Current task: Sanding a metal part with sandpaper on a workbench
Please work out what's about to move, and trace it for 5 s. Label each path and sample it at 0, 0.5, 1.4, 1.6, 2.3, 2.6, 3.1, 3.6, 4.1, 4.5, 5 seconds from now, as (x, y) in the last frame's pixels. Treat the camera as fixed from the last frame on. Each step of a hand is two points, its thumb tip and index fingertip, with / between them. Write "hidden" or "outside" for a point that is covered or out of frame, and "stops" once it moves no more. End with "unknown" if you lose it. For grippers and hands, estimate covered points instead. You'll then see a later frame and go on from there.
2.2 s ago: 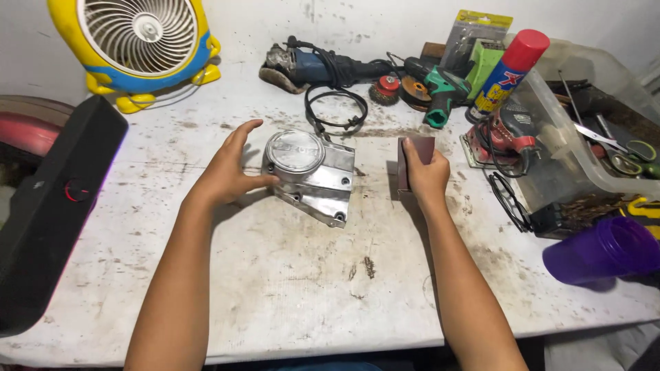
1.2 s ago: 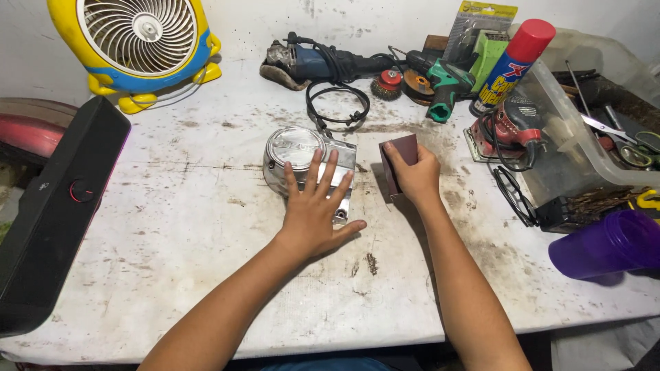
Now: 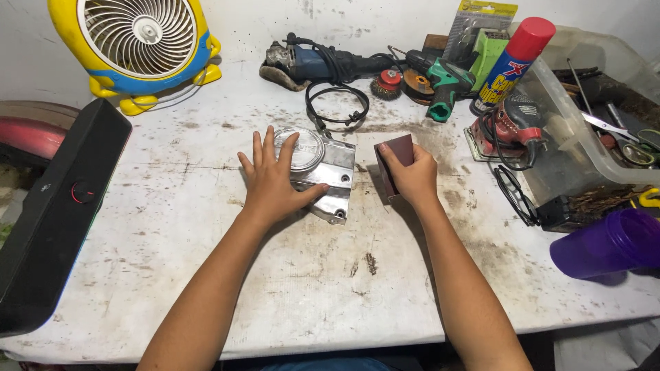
folded maroon sandpaper: (394, 162) (387, 166) (366, 171) (364, 178) (348, 192) (339, 185) (327, 171) (325, 176) (331, 182) (334, 175) (325, 171)
left hand: (328, 191)/(297, 134) (322, 191)/(290, 135) (284, 180)/(261, 120) (273, 154)/(258, 117) (302, 159)/(276, 125) (301, 145)/(280, 121) (299, 144)/(286, 128) stops
right hand: (381, 148)/(394, 162) (374, 150)/(385, 164) (354, 156)/(357, 156) (349, 169)/(355, 164) (331, 192)/(352, 164) (323, 187)/(343, 161) (315, 175)/(322, 156) (311, 201)/(308, 173) (316, 233)/(319, 179) (317, 218)/(311, 171) (339, 208)/(310, 170)

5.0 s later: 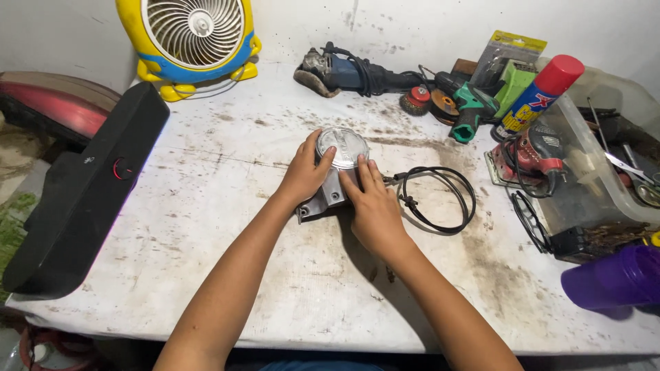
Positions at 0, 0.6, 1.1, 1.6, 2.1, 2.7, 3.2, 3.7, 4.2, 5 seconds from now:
folded maroon sandpaper: (356, 176) (364, 174) (365, 172) (367, 176) (370, 185) (372, 184) (369, 176) stops
right hand: (365, 213)/(341, 174) (360, 204)/(345, 178) (361, 202)/(345, 178) (360, 205)/(343, 181) (364, 217)/(345, 190) (363, 217)/(347, 194) (360, 207)/(344, 184) stops

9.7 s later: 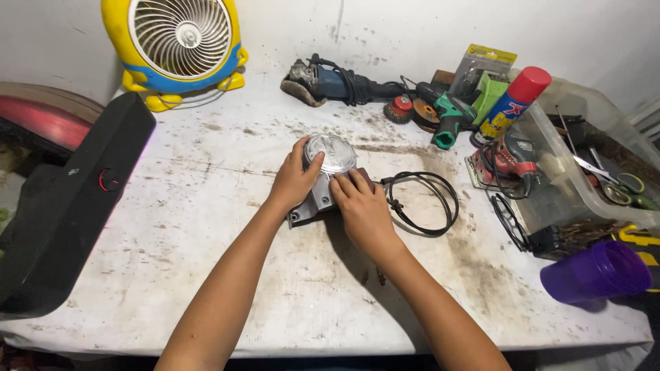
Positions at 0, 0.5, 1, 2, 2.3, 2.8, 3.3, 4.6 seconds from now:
folded maroon sandpaper: (354, 179) (355, 181) (381, 208) (360, 194) (353, 184) (353, 186) (352, 183) (354, 193)
right hand: (348, 202)/(331, 181) (347, 203)/(331, 182) (386, 227)/(373, 195) (360, 181)/(361, 174) (339, 180)/(362, 174) (335, 188)/(359, 183) (333, 183)/(359, 178) (339, 195)/(363, 187)

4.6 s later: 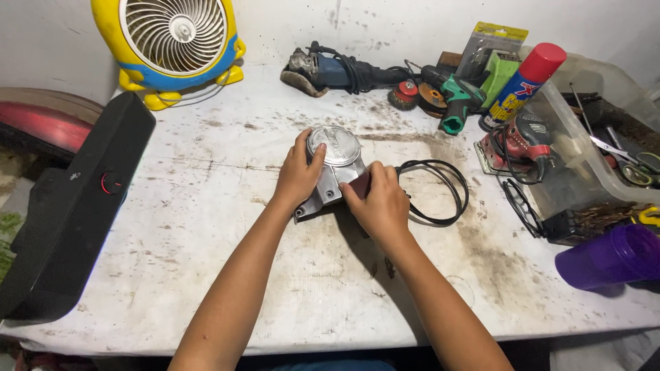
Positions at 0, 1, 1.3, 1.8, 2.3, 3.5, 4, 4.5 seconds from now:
folded maroon sandpaper: (359, 185) (360, 184) (352, 167) (355, 178) (354, 174) (361, 181) stops
right hand: (344, 188)/(368, 179) (342, 187)/(366, 176) (337, 169)/(349, 157) (333, 216)/(336, 175) (361, 203)/(337, 176) (359, 212)/(342, 185) (360, 212)/(340, 184) (359, 207)/(339, 179)

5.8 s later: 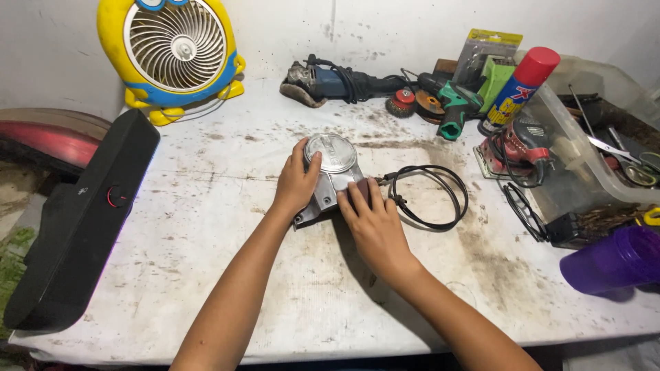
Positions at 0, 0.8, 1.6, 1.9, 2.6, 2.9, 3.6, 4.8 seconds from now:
folded maroon sandpaper: (358, 193) (351, 174) (360, 193) (353, 179) (360, 192) (355, 183) (361, 196) (351, 185)
right hand: (362, 224)/(341, 198) (354, 202)/(334, 182) (365, 219)/(341, 198) (358, 205)/(334, 183) (368, 221)/(341, 197) (359, 210)/(335, 184) (366, 225)/(343, 198) (332, 214)/(335, 182)

